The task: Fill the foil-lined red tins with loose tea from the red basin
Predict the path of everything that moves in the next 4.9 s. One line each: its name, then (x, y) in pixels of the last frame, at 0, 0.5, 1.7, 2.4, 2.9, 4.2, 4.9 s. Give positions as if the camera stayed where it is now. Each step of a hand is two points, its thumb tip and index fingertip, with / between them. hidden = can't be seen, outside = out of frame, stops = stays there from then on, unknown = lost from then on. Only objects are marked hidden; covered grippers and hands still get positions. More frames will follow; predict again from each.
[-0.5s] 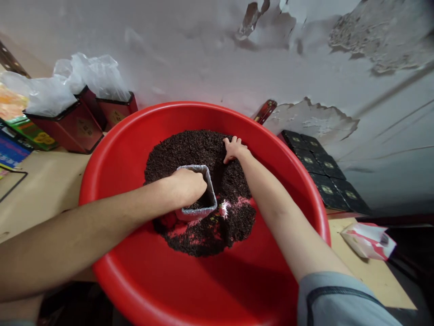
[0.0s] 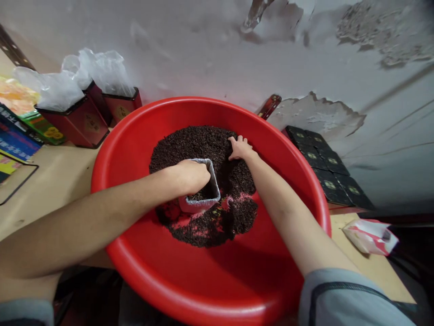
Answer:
right hand: (229, 160)/(228, 140) (231, 158)/(230, 142) (232, 152)/(232, 140) (217, 145)/(228, 129) (194, 169)/(213, 152) (234, 172)/(247, 149) (229, 175)/(232, 153)

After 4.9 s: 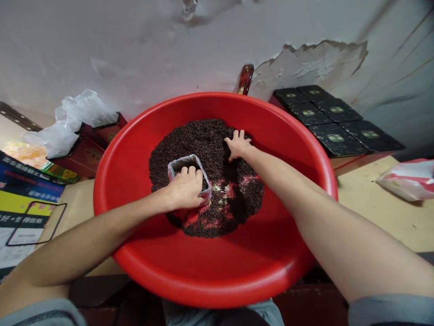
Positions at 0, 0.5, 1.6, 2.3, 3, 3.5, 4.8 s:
left hand: (204, 196)/(197, 179) (204, 197)/(198, 181) (187, 165)/(197, 166) (189, 153)/(189, 156) (170, 148)/(170, 148) (171, 150)/(172, 152) (174, 149)/(180, 147)
right hand: (228, 163)/(226, 140) (230, 161)/(226, 143) (230, 156)/(227, 144) (222, 144)/(219, 131) (167, 173)/(176, 149) (171, 177)/(172, 165) (233, 145)/(228, 141)

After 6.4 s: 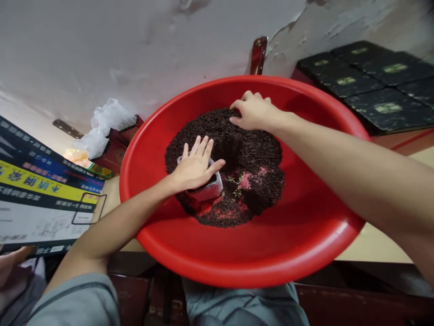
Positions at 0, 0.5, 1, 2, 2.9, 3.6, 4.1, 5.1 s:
left hand: (223, 157)/(212, 139) (220, 155)/(211, 137) (178, 115)/(189, 104) (199, 131)/(198, 121) (184, 116)/(198, 129) (186, 117)/(197, 130) (183, 119)/(195, 132) (193, 140)/(199, 150)

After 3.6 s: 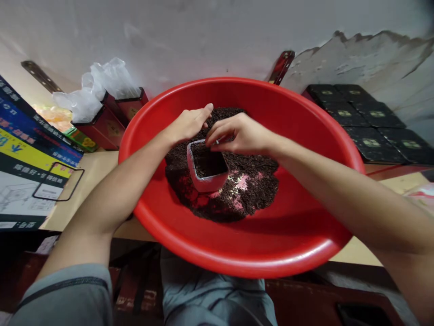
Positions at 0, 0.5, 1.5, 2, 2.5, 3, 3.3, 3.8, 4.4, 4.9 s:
red tea tin: (207, 168) (207, 168) (207, 168) (207, 168) (207, 168) (207, 168) (207, 168) (207, 168) (215, 177) (214, 176)
translucent liner bag: (207, 160) (207, 160) (207, 160) (207, 160) (207, 160) (207, 160) (207, 160) (207, 160) (216, 167) (212, 164)
left hand: (211, 102)/(212, 120) (207, 103)/(209, 121) (208, 128)/(209, 141) (229, 137)/(225, 130) (237, 143)/(226, 130) (219, 122)/(223, 122) (212, 114)/(215, 119) (227, 140)/(194, 127) (220, 182)/(214, 131) (196, 139)/(205, 167)
right hand: (212, 144)/(206, 143) (245, 162)/(245, 150) (210, 156)/(202, 161) (225, 126)/(227, 125) (238, 122)/(234, 121) (240, 149)/(238, 151) (210, 137)/(207, 136) (233, 132)/(221, 136) (237, 175)/(225, 169) (223, 173)/(227, 172)

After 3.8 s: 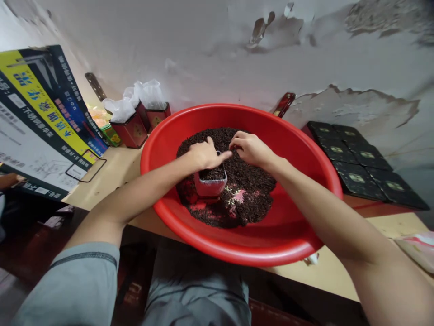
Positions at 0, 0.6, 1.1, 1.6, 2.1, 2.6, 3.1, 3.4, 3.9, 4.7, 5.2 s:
red tea tin: (211, 179) (217, 182) (215, 180) (211, 190) (211, 190) (211, 190) (211, 190) (212, 189) (213, 181) (204, 184) (205, 188)
translucent liner bag: (212, 175) (220, 176) (216, 172) (221, 162) (224, 165) (224, 166) (209, 168) (212, 172) (204, 158) (203, 171) (203, 175)
left hand: (231, 153)/(206, 139) (219, 185)/(222, 144) (206, 148)/(209, 172) (192, 132)/(203, 118) (217, 167)/(217, 169) (218, 167)/(221, 169) (202, 186)/(207, 160) (195, 177)/(212, 163) (194, 162)/(196, 144) (186, 180)/(204, 160) (187, 182)/(208, 160)
right hand: (237, 148)/(227, 149) (236, 185)/(226, 178) (224, 181)/(227, 180) (273, 135)/(277, 119) (202, 179)/(210, 155) (210, 169)/(207, 162) (208, 166)/(207, 163) (211, 173)/(205, 165) (212, 156)/(211, 155) (208, 167)/(205, 164) (226, 191)/(211, 183)

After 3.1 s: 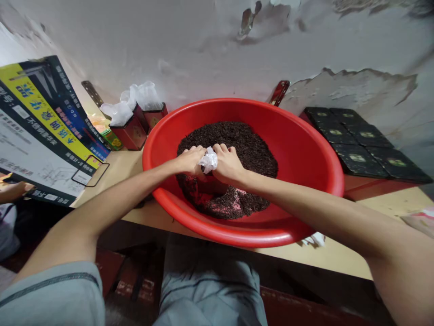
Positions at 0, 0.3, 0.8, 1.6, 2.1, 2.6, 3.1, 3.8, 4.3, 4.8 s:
black tin lid: (137, 196) (137, 196) (137, 196) (137, 196) (137, 196) (137, 196) (132, 193) (209, 148) (220, 166) (220, 166)
translucent liner bag: (209, 161) (213, 165) (205, 152) (204, 164) (206, 168) (208, 167) (209, 167) (210, 170) (227, 170) hidden
left hand: (204, 180)/(207, 155) (197, 172)/(212, 158) (194, 158)/(195, 140) (188, 176)/(204, 156) (189, 178)/(208, 155) (148, 168)/(143, 154) (169, 185)/(170, 177) (204, 171)/(214, 135) (212, 186)/(227, 162) (212, 187)/(226, 160)
right hand: (209, 160)/(208, 157) (211, 167)/(205, 160) (211, 150)/(211, 149) (209, 161)/(206, 159) (228, 183)/(212, 176) (220, 190)/(214, 180) (223, 189)/(217, 183) (221, 172)/(220, 176) (223, 168)/(226, 160) (225, 172)/(223, 160)

